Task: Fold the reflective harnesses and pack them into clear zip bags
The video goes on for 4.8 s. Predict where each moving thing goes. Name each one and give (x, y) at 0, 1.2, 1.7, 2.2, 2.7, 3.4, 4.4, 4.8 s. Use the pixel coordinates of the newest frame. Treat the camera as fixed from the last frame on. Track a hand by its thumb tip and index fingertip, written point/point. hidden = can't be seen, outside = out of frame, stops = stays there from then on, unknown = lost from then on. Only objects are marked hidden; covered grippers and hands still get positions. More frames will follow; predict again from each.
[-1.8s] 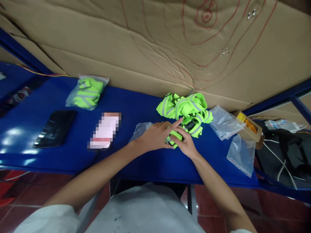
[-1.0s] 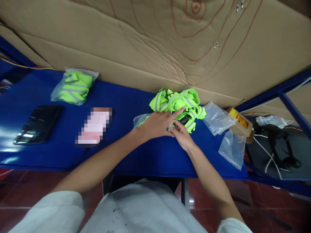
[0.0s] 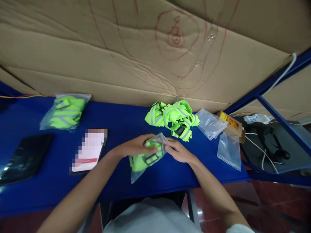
folded neon reflective harness: (147, 157) (142, 158) (146, 155) (149, 151) (146, 152) (148, 155) (151, 154) (154, 158)
clear zip bag: (147, 157) (145, 155) (149, 151) (150, 149) (147, 149) (150, 152) (153, 151) (155, 155)
left hand: (159, 150)/(161, 142) (157, 136)/(156, 139) (156, 130)/(152, 138) (151, 126)/(153, 131) (149, 124)/(151, 130) (153, 128)/(155, 133) (154, 129)/(157, 134) (158, 132)/(160, 137)
right hand: (165, 148)/(156, 146) (161, 155)/(158, 150) (167, 144)/(169, 147) (167, 138)/(168, 137) (166, 139)/(168, 142) (167, 144)/(170, 146) stops

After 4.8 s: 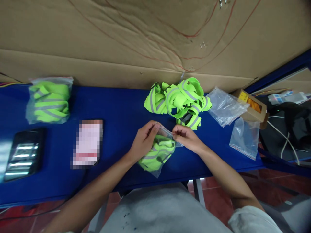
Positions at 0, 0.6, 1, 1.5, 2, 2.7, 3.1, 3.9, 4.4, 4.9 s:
folded neon reflective harness: (156, 153) (158, 157) (157, 158) (157, 160) (156, 163) (162, 162) (163, 147) (132, 98) (129, 99) (123, 96)
clear zip bag: (158, 150) (159, 155) (158, 156) (157, 158) (157, 161) (163, 161) (163, 144) (129, 95) (127, 96) (122, 92)
left hand: (160, 124)/(163, 128) (165, 128)/(168, 131) (165, 128)/(168, 132) (164, 128)/(166, 133) (164, 130)/(163, 135) (167, 134)/(164, 135) (156, 126)/(155, 115) (142, 117)/(130, 102) (151, 127)/(156, 122) (135, 109)/(134, 86)
right hand: (171, 136)/(174, 137) (167, 135)/(169, 136) (168, 135)/(170, 136) (169, 135)/(173, 138) (167, 136)/(169, 137) (169, 136)/(170, 138) (182, 126)/(180, 130) (211, 106)/(208, 112) (184, 119)/(183, 125) (179, 123)/(178, 127)

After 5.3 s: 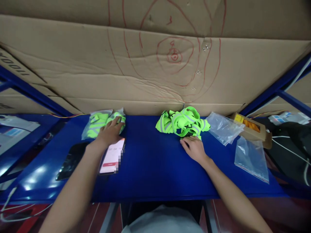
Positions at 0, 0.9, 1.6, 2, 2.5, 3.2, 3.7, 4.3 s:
neon reflective harness with black buckle: (165, 123) (157, 146) (159, 165) (147, 160) (168, 169) (175, 166) (174, 158) (177, 159)
bundled neon reflective harness: (183, 120) (177, 130) (172, 130) (168, 129) stops
left hand: (124, 135)/(127, 124) (149, 155)/(150, 146) (148, 180)/(151, 168) (136, 176)/(135, 170) (152, 178)/(165, 170) (157, 157)/(162, 152) (180, 152)/(173, 139) (172, 150)/(177, 138)
right hand: (181, 140)/(182, 144) (183, 141)/(181, 142) (167, 116)/(169, 119) (159, 152)/(157, 142) (175, 169)/(168, 155) (200, 156)/(201, 140) (185, 144)/(186, 129) (188, 145)/(192, 135)

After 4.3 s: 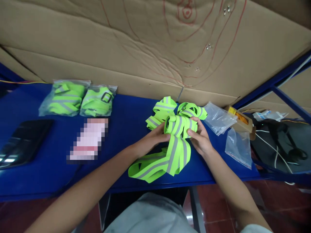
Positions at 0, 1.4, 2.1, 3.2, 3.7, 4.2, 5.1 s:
neon reflective harness with black buckle: (173, 146) (168, 160) (166, 168) (169, 161) (173, 160) (169, 164) (168, 165)
left hand: (171, 134)/(175, 122) (179, 150)/(181, 130) (178, 150)/(179, 133) (173, 137)/(176, 124) (176, 150)/(181, 135) (173, 146)/(175, 139) (168, 148)/(170, 136)
right hand: (187, 130)/(191, 121) (184, 130)/(182, 128) (175, 134)/(177, 132) (181, 130)/(183, 129) (179, 133)/(179, 127) (173, 153)/(174, 127) (182, 143)/(172, 129)

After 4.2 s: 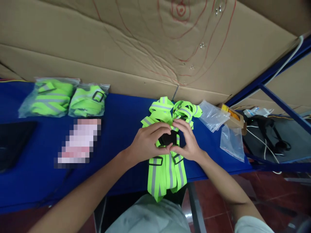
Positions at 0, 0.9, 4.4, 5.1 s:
neon reflective harness with black buckle: (167, 161) (166, 161) (159, 155) (157, 155)
left hand: (171, 143)/(172, 135) (165, 145)/(167, 133) unknown
right hand: (170, 149)/(171, 123) (179, 140)/(168, 125) (241, 143)/(237, 133) (289, 145)/(281, 141)

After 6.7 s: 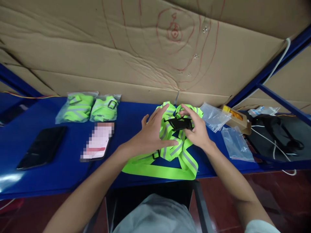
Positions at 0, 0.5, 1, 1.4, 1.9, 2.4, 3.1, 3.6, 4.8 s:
neon reflective harness with black buckle: (169, 146) (165, 146) (165, 147) (166, 147) (166, 146) (165, 147) (161, 141) (162, 144) (165, 134)
left hand: (174, 139)/(170, 106) (171, 126)/(170, 107) (165, 132)/(169, 110) (170, 135)/(171, 117) (175, 133)/(173, 130) (175, 133)/(174, 127) (162, 122)/(175, 127) (167, 121)/(171, 123) (169, 122)/(177, 127)
right hand: (185, 129)/(179, 105) (185, 130)/(173, 109) (185, 141)/(169, 127) (179, 131)/(179, 133) (176, 126)/(176, 116) (171, 117)/(167, 115) (170, 114)/(167, 106) (175, 125)/(173, 110) (183, 128)/(180, 116)

